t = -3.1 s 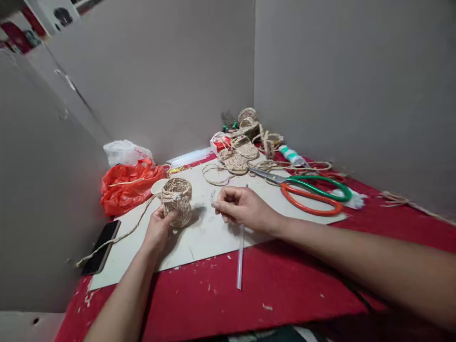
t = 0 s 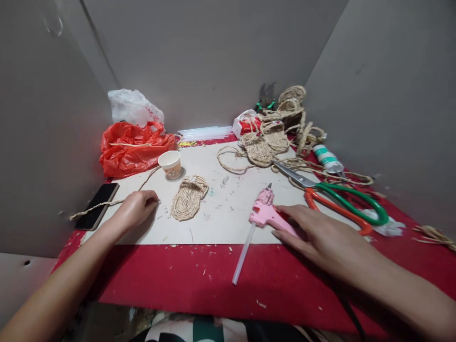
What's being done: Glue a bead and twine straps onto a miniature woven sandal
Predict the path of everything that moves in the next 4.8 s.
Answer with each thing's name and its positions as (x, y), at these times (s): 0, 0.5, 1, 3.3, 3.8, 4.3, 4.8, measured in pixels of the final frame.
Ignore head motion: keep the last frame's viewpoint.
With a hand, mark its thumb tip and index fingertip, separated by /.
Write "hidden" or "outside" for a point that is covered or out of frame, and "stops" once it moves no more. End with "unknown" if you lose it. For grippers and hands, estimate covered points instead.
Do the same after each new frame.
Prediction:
pink hot glue gun: (269, 214) (379, 168) hidden hidden (243, 185) (250, 183) (256, 181)
left hand: (158, 204)/(160, 205) (160, 205)/(161, 207) (181, 177)/(174, 180) (195, 179)/(191, 180) (194, 179)/(191, 181) (195, 179)/(190, 181) (190, 175)/(185, 178)
right hand: (277, 229)/(275, 215) (340, 190)/(307, 194) unknown

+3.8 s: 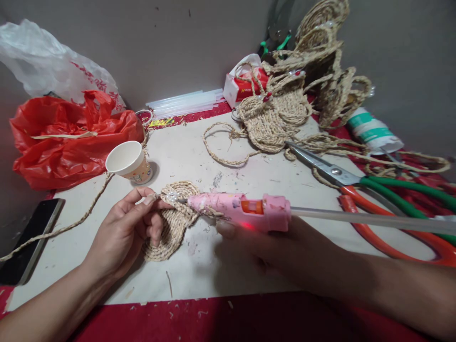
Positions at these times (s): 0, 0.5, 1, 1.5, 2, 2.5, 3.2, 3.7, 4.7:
pink hot glue gun: (242, 212) (253, 199) (261, 188) (262, 193) stops
tiny pearl bead: (157, 197) (156, 196) (145, 200) (153, 207) (170, 227) (174, 226) (166, 230) (164, 228) (161, 232)
left hand: (158, 200)/(154, 201) (158, 200)/(153, 201) (147, 198)/(142, 201) (151, 208)/(152, 213) (163, 238)/(168, 237) (166, 233)/(171, 233) (162, 235)/(164, 233) (159, 240)/(155, 235) (163, 237)/(158, 243)

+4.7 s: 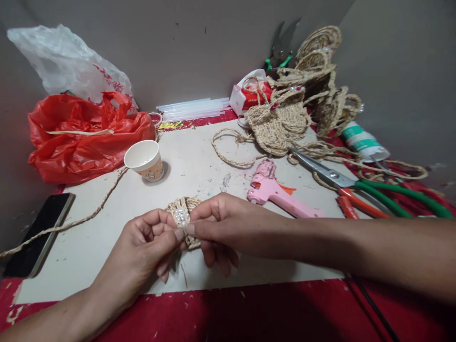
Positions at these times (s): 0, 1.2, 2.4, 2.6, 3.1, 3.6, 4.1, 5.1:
miniature woven sandal: (185, 220) (184, 221) (180, 236) (177, 233) (159, 210) (183, 188) (198, 189) (198, 189)
left hand: (185, 226)/(178, 233) (187, 232)/(182, 238) (164, 195)/(196, 209) (152, 192)/(193, 204) (123, 184)/(167, 183) (166, 158)/(186, 163) (139, 228)/(133, 232) (153, 240)/(144, 241)
right hand: (183, 235)/(199, 245) (174, 229)/(195, 248) (170, 174)/(211, 240) (173, 169)/(181, 212) (266, 272)/(273, 278) (247, 308)/(276, 326) (257, 337)/outside outside

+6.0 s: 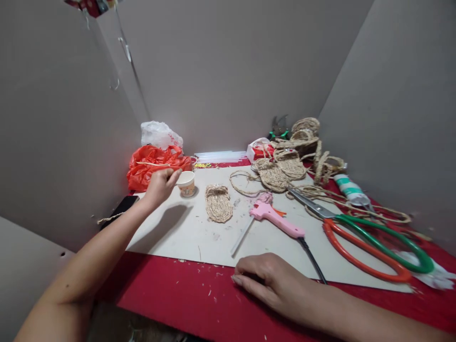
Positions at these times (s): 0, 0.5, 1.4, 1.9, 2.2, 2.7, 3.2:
left hand: (180, 172)/(168, 184) (188, 164)/(180, 173) (229, 221)/(212, 242) (232, 242)/(230, 238) (228, 233)/(228, 240) (236, 248)/(227, 249) (191, 190)/(174, 169)
right hand: (235, 276)/(248, 292) (237, 267)/(245, 282) (250, 226)/(231, 243) (256, 229)/(223, 240) (256, 237)/(219, 246) (258, 247)/(231, 241) (253, 291)/(218, 256)

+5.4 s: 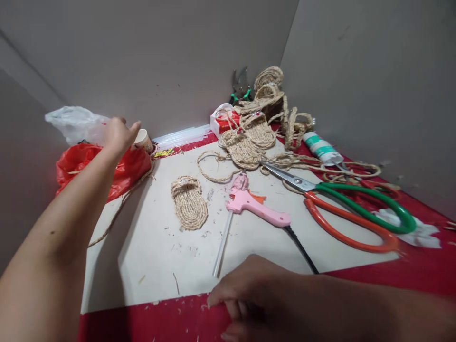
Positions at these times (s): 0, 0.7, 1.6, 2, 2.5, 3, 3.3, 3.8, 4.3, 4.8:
length of braided twine: (118, 213) (118, 213) (127, 211) (170, 203) (147, 238) (147, 215) (148, 220) (148, 231) (144, 232) (146, 216)
right hand: (233, 340)/outside (219, 321)/(232, 324) (214, 316)/(200, 275) outside/(210, 334) (224, 339)/outside outside/(211, 291) (230, 334)/(218, 304) (225, 307)/(225, 286) (240, 329)/(228, 295) (242, 325)/(234, 282)

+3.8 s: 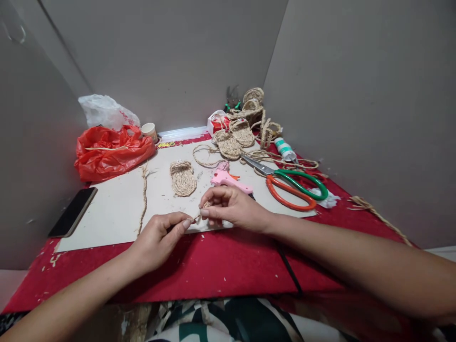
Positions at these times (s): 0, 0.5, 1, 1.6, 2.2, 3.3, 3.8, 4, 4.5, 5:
length of braided twine: (144, 209) (141, 209) (145, 195) (141, 208) (140, 209) (136, 208) (139, 210) stops
left hand: (191, 222)/(200, 230) (207, 214)/(207, 211) (203, 205)/(201, 206) (198, 210)/(197, 213) (198, 209)/(190, 207) (195, 214)/(196, 214) (200, 208)/(194, 209) (199, 211)/(196, 211) (201, 214)/(198, 220) (201, 214)/(197, 219)
right hand: (199, 212)/(202, 212) (205, 210)/(202, 209) (206, 206)/(207, 201) (200, 209)/(203, 208) (202, 209)/(203, 209) (201, 210)/(201, 213) (209, 213)/(200, 215) (210, 215)/(201, 217) (209, 220)/(198, 220) (202, 213)/(198, 209)

